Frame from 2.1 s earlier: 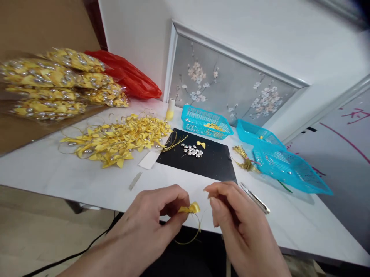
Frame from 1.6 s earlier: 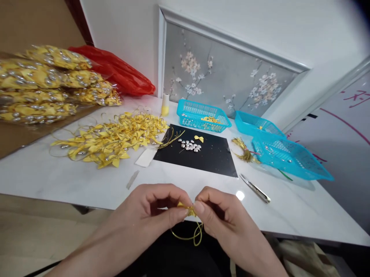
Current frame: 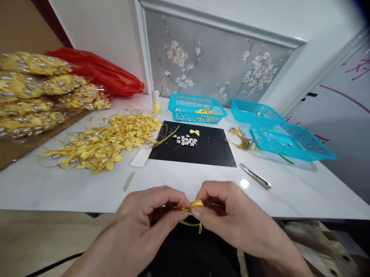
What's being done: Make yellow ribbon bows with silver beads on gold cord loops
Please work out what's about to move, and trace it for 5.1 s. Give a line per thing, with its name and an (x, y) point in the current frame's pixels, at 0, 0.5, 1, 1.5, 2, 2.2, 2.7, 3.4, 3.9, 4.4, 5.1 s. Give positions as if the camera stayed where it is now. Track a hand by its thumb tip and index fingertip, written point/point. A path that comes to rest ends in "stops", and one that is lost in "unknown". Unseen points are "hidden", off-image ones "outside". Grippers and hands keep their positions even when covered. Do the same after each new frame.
yellow ribbon bow with bead and gold cord loop: (191, 206) (192, 207) (194, 205) (192, 201) (189, 200) (190, 200) (189, 198) (189, 196) (191, 198) (191, 197) (189, 201)
sewing needle with thread: hidden hidden hidden hidden hidden (196, 205) (195, 197) (196, 198) (197, 198) hidden hidden
left hand: (184, 208)/(191, 217) (181, 204)/(190, 219) (183, 209)/(193, 217) (190, 203)/(191, 209) (188, 202)/(185, 206) (188, 205)/(185, 213) (187, 201)/(183, 202) (189, 198)/(184, 200) (193, 204)/(189, 202) (192, 202)/(190, 203) (190, 194)/(187, 205)
right hand: (194, 210)/(201, 220) (198, 211)/(201, 218) (198, 204)/(205, 216) (200, 197)/(201, 207) (221, 182)/(210, 183) (208, 200)/(197, 211) (213, 206)/(192, 205) (209, 210)/(192, 202) (209, 206)/(193, 205) (212, 209)/(194, 204) (209, 207)/(192, 202)

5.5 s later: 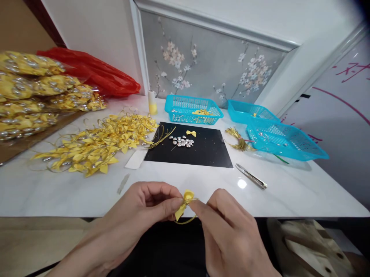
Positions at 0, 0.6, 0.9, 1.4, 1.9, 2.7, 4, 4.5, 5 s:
yellow ribbon bow with bead and gold cord loop: (185, 203) (186, 202) (187, 201) (185, 204) (185, 202) (184, 202) (174, 216) (178, 203) (181, 204)
left hand: (190, 200)/(185, 206) (189, 197)/(186, 204) (191, 198)/(186, 202) (189, 201)/(183, 205) (187, 202)/(183, 205) (185, 201)/(185, 209) (177, 208)/(191, 207) (173, 205)/(174, 204) (178, 206)/(176, 202)
right hand: (205, 210)/(189, 204) (206, 211)/(188, 201) (206, 212)/(188, 198) (204, 207)/(187, 203) (204, 202)/(197, 202) (185, 194)/(188, 202) (190, 205)/(177, 214) unknown

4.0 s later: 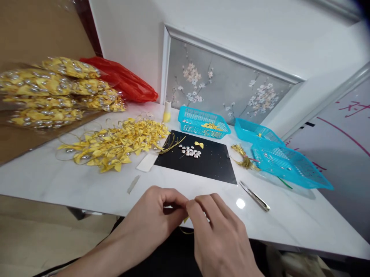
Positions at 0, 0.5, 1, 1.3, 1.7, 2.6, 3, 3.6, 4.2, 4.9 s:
yellow ribbon bow with bead and gold cord loop: (186, 219) (191, 207) (195, 208) (200, 208) (199, 213) (202, 217) (199, 214) (203, 213) (203, 206) (194, 206)
left hand: (189, 212)/(201, 214) (186, 208)/(187, 207) (192, 210)/(189, 206) (199, 201)/(198, 212) (197, 209)/(199, 211) (201, 217)/(204, 222) (194, 210)/(198, 217) (190, 201)/(202, 213) (196, 201)/(201, 213) (186, 202)/(195, 213)

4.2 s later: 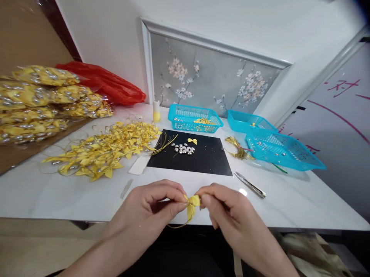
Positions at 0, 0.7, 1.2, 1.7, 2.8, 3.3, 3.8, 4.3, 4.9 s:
yellow ribbon bow with bead and gold cord loop: (193, 205) (186, 205) (190, 204) (185, 203) (184, 204) (184, 204) (184, 199) (185, 194) (187, 199)
left hand: (186, 201)/(190, 212) (177, 203)/(187, 212) (186, 219)/(193, 228) (187, 211)/(189, 217) (186, 205)/(185, 212) (189, 204)/(184, 213) (184, 202)/(192, 213) (180, 201)/(188, 218) (186, 203)/(188, 211)
right hand: (202, 195)/(197, 207) (221, 188)/(212, 176) unknown

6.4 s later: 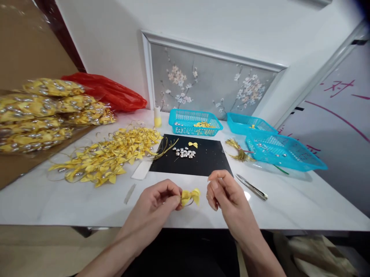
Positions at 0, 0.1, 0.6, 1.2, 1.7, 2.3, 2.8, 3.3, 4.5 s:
yellow ribbon bow with bead and gold cord loop: (190, 197) (191, 196) (191, 197) (188, 195) (193, 196) (186, 194) (186, 202) (192, 196) (196, 190)
metal thread snips: (253, 188) (253, 188) (253, 188) (253, 188) (253, 188) (246, 183) (242, 179) (231, 190) (203, 192)
sewing needle with thread: (214, 179) (215, 180) hidden hidden (218, 180) (207, 187) (200, 191) hidden hidden
left hand: (184, 196)/(182, 203) (183, 196)/(181, 203) (186, 194)/(182, 201) (191, 193)/(186, 189) (194, 195)/(191, 200) (186, 192)/(184, 196) (191, 194)/(189, 202) (194, 201)/(194, 195) (199, 194)/(197, 187)
right hand: (212, 178)/(209, 185) (213, 177)/(211, 184) (196, 192)/(196, 203) (205, 187)/(196, 190) (218, 180)/(218, 154) (235, 166)/(236, 145) (243, 175)/(240, 170) (231, 193)/(224, 195) (206, 195)/(199, 193)

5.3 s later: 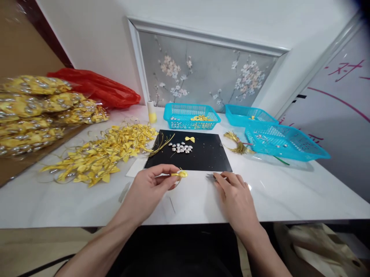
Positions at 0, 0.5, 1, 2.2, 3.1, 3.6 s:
yellow ribbon bow with bead and gold cord loop: (180, 175) (186, 175) (188, 175) (185, 182) (183, 185) (185, 187)
metal thread snips: (212, 178) (235, 189) hidden hidden hidden hidden
left hand: (182, 176)/(180, 171) (183, 172)/(181, 167) (181, 173)/(183, 167) (181, 184)/(188, 182) (183, 185)/(187, 183) (181, 191)/(183, 184)
right hand: (218, 182)/(211, 176) (192, 172)/(191, 179) (193, 170)/(190, 181) (200, 183)/(188, 184) (192, 193)/(187, 181) (192, 189)/(188, 190)

